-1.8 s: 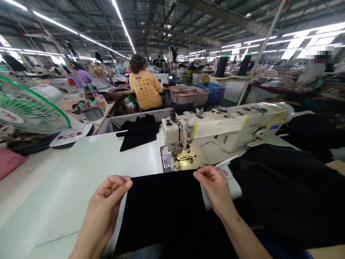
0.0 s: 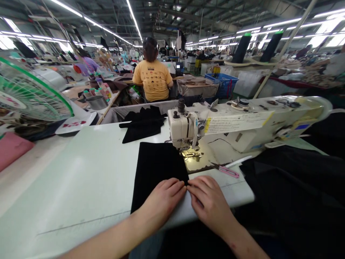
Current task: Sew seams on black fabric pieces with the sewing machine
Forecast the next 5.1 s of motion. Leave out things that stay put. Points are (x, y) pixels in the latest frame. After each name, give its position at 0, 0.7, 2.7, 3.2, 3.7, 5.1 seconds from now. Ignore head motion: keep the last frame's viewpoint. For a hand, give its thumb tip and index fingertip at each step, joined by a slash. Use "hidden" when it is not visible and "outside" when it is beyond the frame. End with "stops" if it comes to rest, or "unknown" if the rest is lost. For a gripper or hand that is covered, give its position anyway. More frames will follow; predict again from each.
black fabric piece: (158, 171) (153, 150) (149, 143) stops
black fabric piece: hidden (294, 192) (223, 83) (180, 222) (182, 195) (183, 213)
left hand: (179, 199)/(188, 192) (170, 162)/(177, 155) unknown
right hand: (194, 193)/(184, 188) (192, 169)/(187, 166) unknown

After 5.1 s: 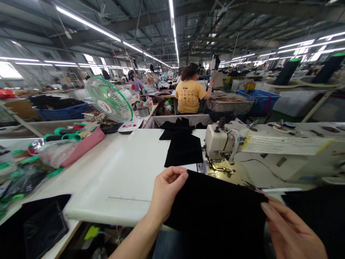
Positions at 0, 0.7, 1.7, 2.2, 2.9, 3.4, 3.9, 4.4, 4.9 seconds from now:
black fabric piece: (218, 212) (210, 209) (193, 210) (191, 201) (191, 169) (188, 149) (181, 135) (176, 127) (176, 127)
left hand: (188, 174)/(186, 175) (185, 170)/(174, 172) (205, 168)/(203, 169) (207, 162)/(206, 160) (210, 196)/(216, 195) (207, 168)/(211, 170) (183, 145)/(186, 142) (202, 181)/(207, 175) (275, 236)/(290, 229)

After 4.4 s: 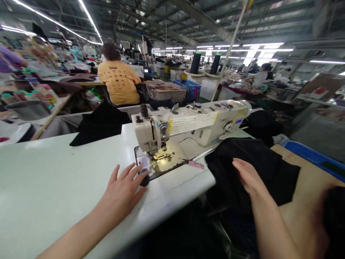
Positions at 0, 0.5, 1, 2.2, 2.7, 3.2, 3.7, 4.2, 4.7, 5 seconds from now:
black fabric piece: (248, 164) (252, 165) (256, 166) hidden hidden (117, 248) (142, 206) (124, 231) (117, 244) (118, 252)
left hand: (141, 185)/(147, 174) (198, 202)/(205, 190) (226, 195)/(226, 182) (127, 169)/(141, 169) unknown
right hand: (231, 161)/(228, 166) (236, 164)/(234, 165) (228, 161)/(230, 165) (213, 226)/(207, 208) unknown

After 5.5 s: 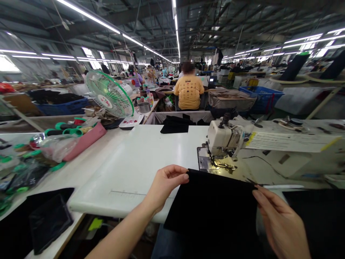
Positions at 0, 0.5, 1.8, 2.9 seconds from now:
black fabric piece: (216, 212) (214, 210) (201, 198) (206, 187)
left hand: (191, 176)/(188, 173) (189, 173)/(186, 174) (196, 155)/(193, 155) (212, 161)/(212, 159)
right hand: (253, 192)/(256, 188) (253, 194)/(256, 190) (227, 209)/(230, 208) (236, 221)/(226, 217)

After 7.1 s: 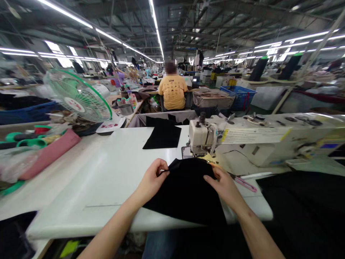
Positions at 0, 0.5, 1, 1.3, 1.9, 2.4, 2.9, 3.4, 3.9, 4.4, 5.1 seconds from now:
black fabric piece: (186, 191) (190, 197) (194, 201) (194, 203) (199, 200) (204, 199) (180, 201) (181, 199) (181, 188) (179, 167) (177, 144)
left hand: (167, 172)/(168, 169) (167, 170)/(167, 173) (169, 172)/(168, 169) (169, 170)/(166, 173) (168, 168)/(158, 168) (170, 168)/(157, 171) (177, 154)/(175, 156) (191, 162)/(190, 162) (193, 157)/(193, 155) (196, 195)/(203, 190) (187, 163)/(195, 158)
right hand: (204, 174)/(206, 176) (223, 182)/(220, 176) (229, 185)/(229, 180) (232, 184)/(234, 182) (233, 177)/(232, 175) (231, 176)/(230, 177) (210, 215)/(211, 217) (218, 219)/(207, 218) (216, 214)/(206, 211) (208, 192)/(200, 188) (219, 174)/(216, 170)

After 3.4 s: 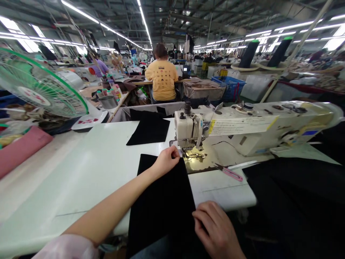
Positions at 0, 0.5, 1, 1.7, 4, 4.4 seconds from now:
black fabric piece: (163, 201) (164, 189) (162, 166) (161, 140) (149, 139) (149, 139)
black fabric piece: hidden hidden (303, 197) (303, 197) (171, 206) (172, 188)
left hand: (177, 158)/(176, 158) (180, 153)/(180, 150) (182, 192)/(190, 186) (173, 160)/(182, 153) (132, 222)/(143, 218) (153, 167)/(154, 165)
right hand: (203, 216)/(192, 217) (202, 211)/(192, 209) (194, 188)/(186, 185) (206, 169)/(203, 165) (213, 223)/(206, 225) (189, 163)/(192, 167)

